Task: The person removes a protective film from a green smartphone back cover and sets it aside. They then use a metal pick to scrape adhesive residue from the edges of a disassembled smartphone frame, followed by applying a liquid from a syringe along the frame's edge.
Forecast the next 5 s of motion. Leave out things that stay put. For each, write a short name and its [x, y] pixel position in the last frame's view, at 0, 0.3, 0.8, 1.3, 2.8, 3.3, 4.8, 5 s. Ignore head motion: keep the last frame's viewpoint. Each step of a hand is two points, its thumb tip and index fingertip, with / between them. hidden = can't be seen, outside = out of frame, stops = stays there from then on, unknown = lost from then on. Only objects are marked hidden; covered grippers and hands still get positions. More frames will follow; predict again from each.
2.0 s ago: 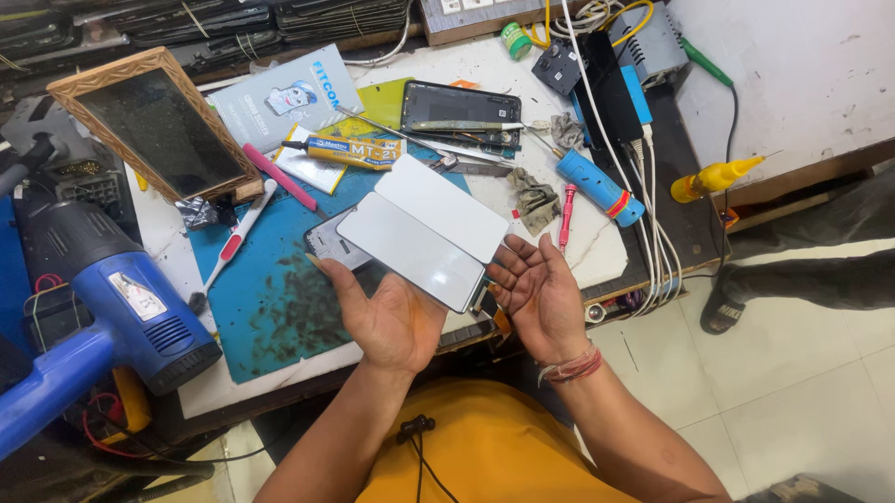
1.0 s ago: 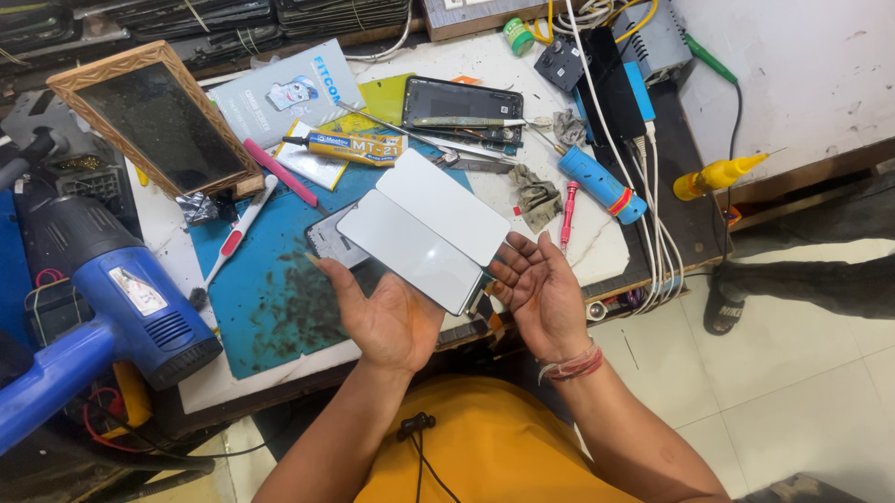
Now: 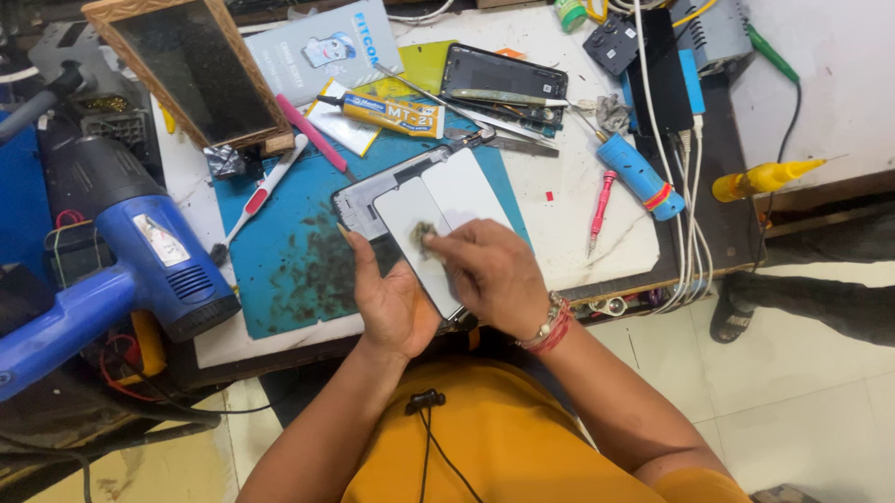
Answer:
phone display panel with green protective film: [434, 226] [434, 221] [431, 232] [429, 237] [427, 248] [402, 254] [400, 259] [418, 267]
dirty grey cleaning rag: [424, 238] [417, 292] [490, 209] [468, 237] [557, 156] stops
left hand: [344, 240]/[446, 215] [327, 241]/[445, 221] [313, 241]/[436, 202] [337, 234]/[448, 216] [352, 241]/[446, 213] [328, 244]/[429, 209] [401, 238]/[438, 215] [427, 250]/[456, 229]
right hand: [447, 259]/[430, 237] [449, 304]/[422, 290] [505, 231]/[498, 217] [488, 255]/[476, 240] [426, 293]/[434, 265] [430, 343]/[466, 267] [463, 303]/[456, 310] [484, 290]/[458, 303]

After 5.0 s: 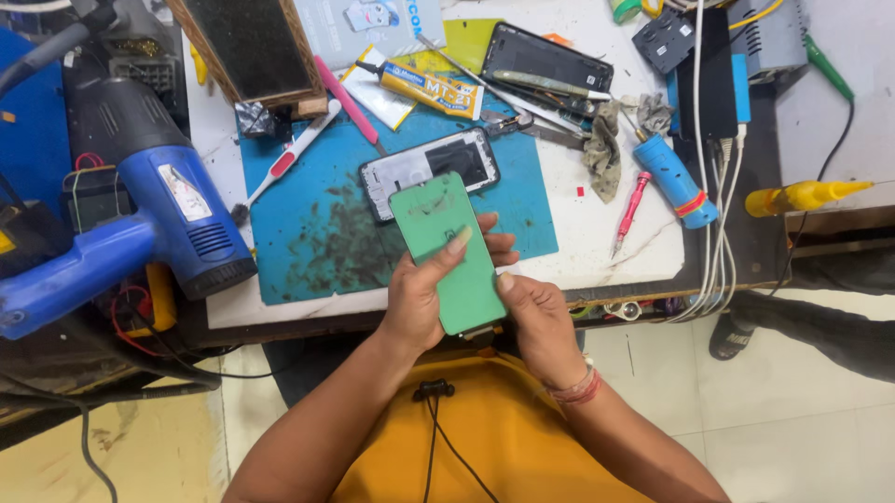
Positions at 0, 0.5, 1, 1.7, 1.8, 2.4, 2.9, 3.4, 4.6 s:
phone display panel with green protective film: [447, 253] [471, 268] [485, 291] [502, 292] [520, 272] [523, 261] [515, 235] [501, 227] [501, 227]
dirty grey cleaning rag: [603, 152] [603, 152] [603, 152] [603, 152] [603, 152] [603, 152] [603, 152] [604, 147] [498, 212]
left hand: [458, 237]/[489, 217] [457, 244]/[479, 235] [471, 254]/[487, 257] [481, 269]/[499, 260] [490, 280]/[502, 280] [487, 279]/[497, 272] [429, 237]/[435, 225] [395, 238]/[383, 210] [448, 288]/[434, 264]
right hand: [507, 283]/[478, 292] [521, 262]/[512, 238] [523, 256]/[515, 248] [553, 251]/[541, 251] [584, 235]/[573, 235] [584, 228]/[573, 223] [582, 217]/[574, 205] [591, 181]/[616, 155] [506, 221]/[507, 212]

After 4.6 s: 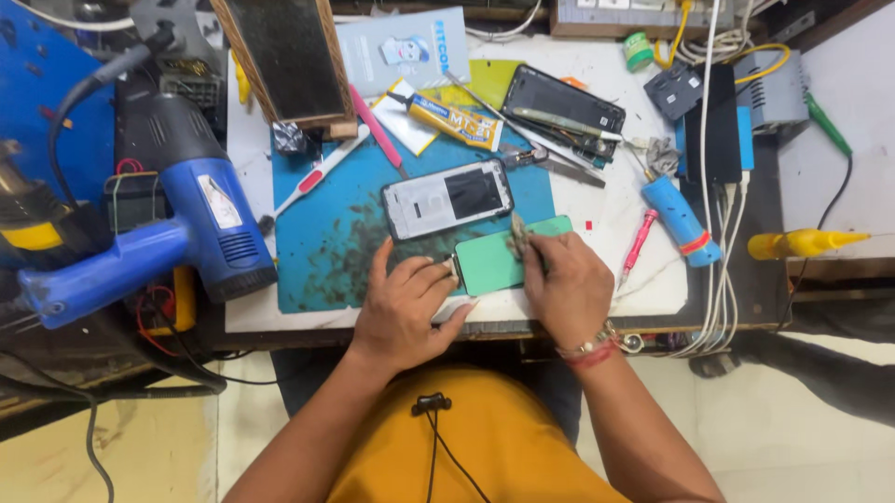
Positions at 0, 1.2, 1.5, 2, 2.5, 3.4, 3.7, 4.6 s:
phone display panel with green protective film: [510, 256] [510, 256] [510, 256] [510, 256] [510, 256] [518, 262] [516, 259] [651, 111]
dirty grey cleaning rag: [522, 238] [560, 235] [463, 269] [608, 229] [624, 193] stops
left hand: [466, 306]/[454, 282] [470, 306]/[456, 277] [463, 307]/[456, 277] [463, 306]/[457, 279] [454, 318]/[436, 289] [495, 321]/[477, 265] [493, 323]/[477, 267] [448, 283]/[419, 234]
right hand: [527, 247]/[528, 238] [561, 247]/[565, 238] [475, 292]/[469, 275] [619, 233]/[622, 230] [595, 248]/[607, 232] [547, 258]/[555, 250] [533, 249]/[548, 242] [611, 244]/[639, 218]

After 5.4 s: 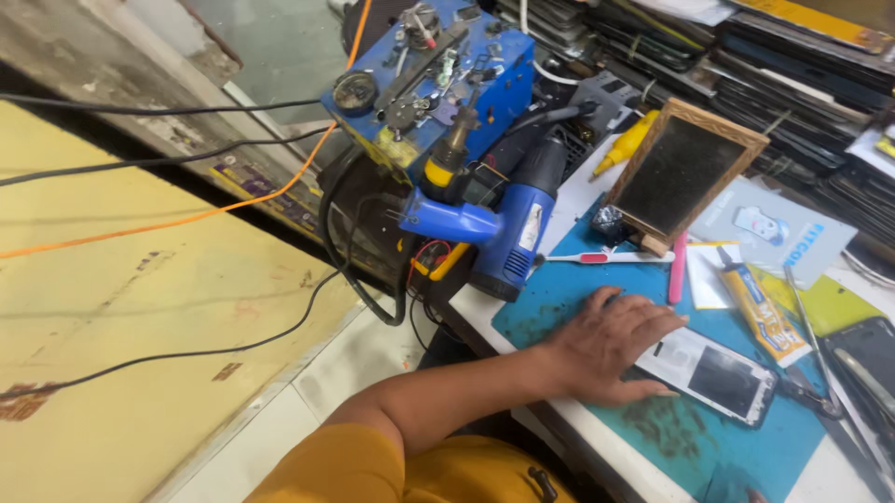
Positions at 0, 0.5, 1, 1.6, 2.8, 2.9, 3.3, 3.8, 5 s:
disassembled smartphone frame: [699, 373] [668, 361] stops
left hand: [661, 393]/[677, 311] [629, 380]/[643, 316] [638, 382]/[659, 312] [644, 402]/[648, 369] [463, 383]/[469, 351] [467, 386]/[475, 349] [487, 393]/[483, 360] [476, 402]/[476, 361] [470, 416]/[460, 406]

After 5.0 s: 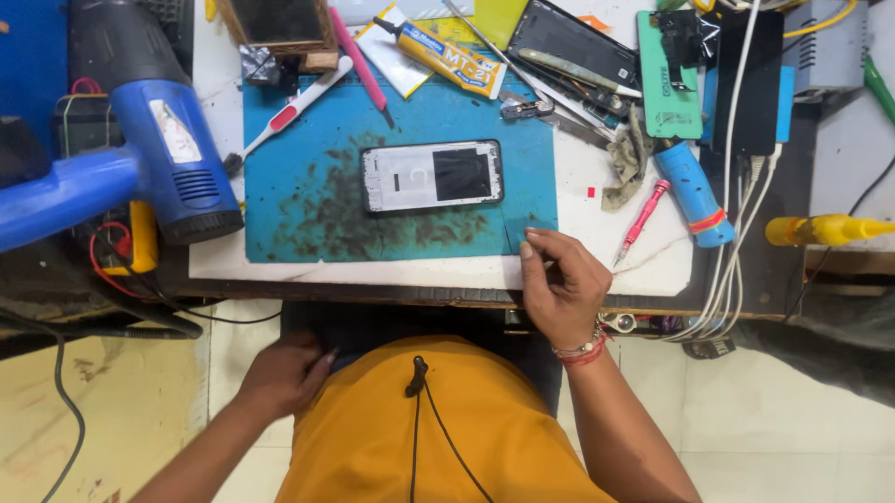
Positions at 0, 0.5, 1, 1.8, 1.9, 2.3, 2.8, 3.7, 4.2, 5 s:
disassembled smartphone frame: [431, 176] [431, 176] [431, 176] [431, 176] [431, 176] [431, 176] [431, 176] [432, 201] [437, 190] [428, 184]
left hand: [330, 357]/[320, 355] [319, 429]/[328, 391] [355, 396]/[370, 363] [355, 409]/[358, 376] [363, 405]/[364, 365] [340, 405]/[319, 402] [342, 426]/[331, 419] [311, 196]/[299, 169] [355, 170]/[337, 131] [425, 237]/[389, 174]
right hand: [527, 243]/[532, 233] [525, 246]/[530, 239] [525, 250]/[527, 244] [518, 257]/[521, 250] [518, 258]/[521, 252] [519, 254]/[521, 250] [471, 253]/[481, 227] [444, 235]/[443, 169] [542, 203]/[555, 181] [465, 213]/[555, 150]

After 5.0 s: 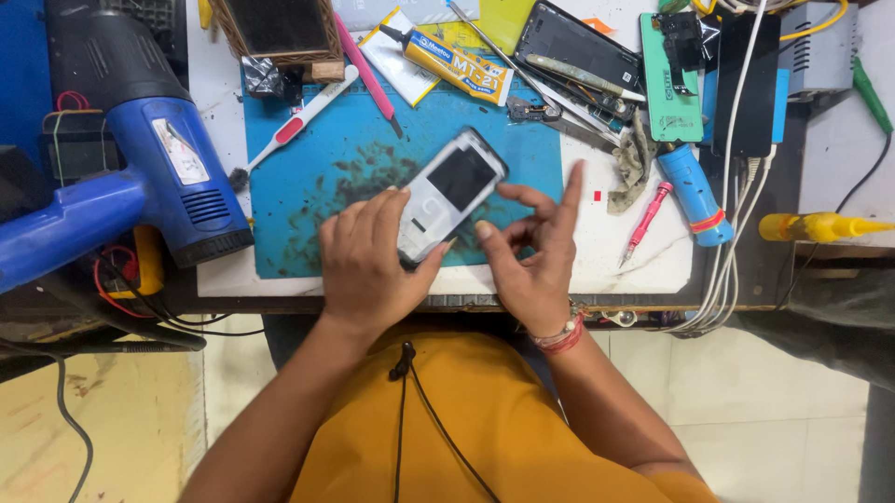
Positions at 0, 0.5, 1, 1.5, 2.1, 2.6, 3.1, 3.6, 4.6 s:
disassembled smartphone frame: [445, 196] [448, 220] [454, 208] stops
pink-handled metal pick: [365, 70] [365, 70] [369, 79] [536, 22] [489, 101] [459, 150] [450, 134] hidden hidden
left hand: [443, 248]/[405, 188] [455, 277]/[418, 223] [452, 283]/[424, 243] [448, 284]/[421, 246] [455, 287]/[414, 212] [452, 284]/[415, 213] [366, 235]/[336, 191] [86, 185]/[98, 159] [467, 293]/[466, 271]
right hand: [487, 227]/[580, 162] [387, 141]/[410, 121] [378, 120]/[399, 107] [547, 55]/[544, 57] [527, 120]/[515, 105] [439, 151]/[438, 141] [452, 137]/[447, 131] [524, 140]/[530, 144] [480, 288]/[485, 247]

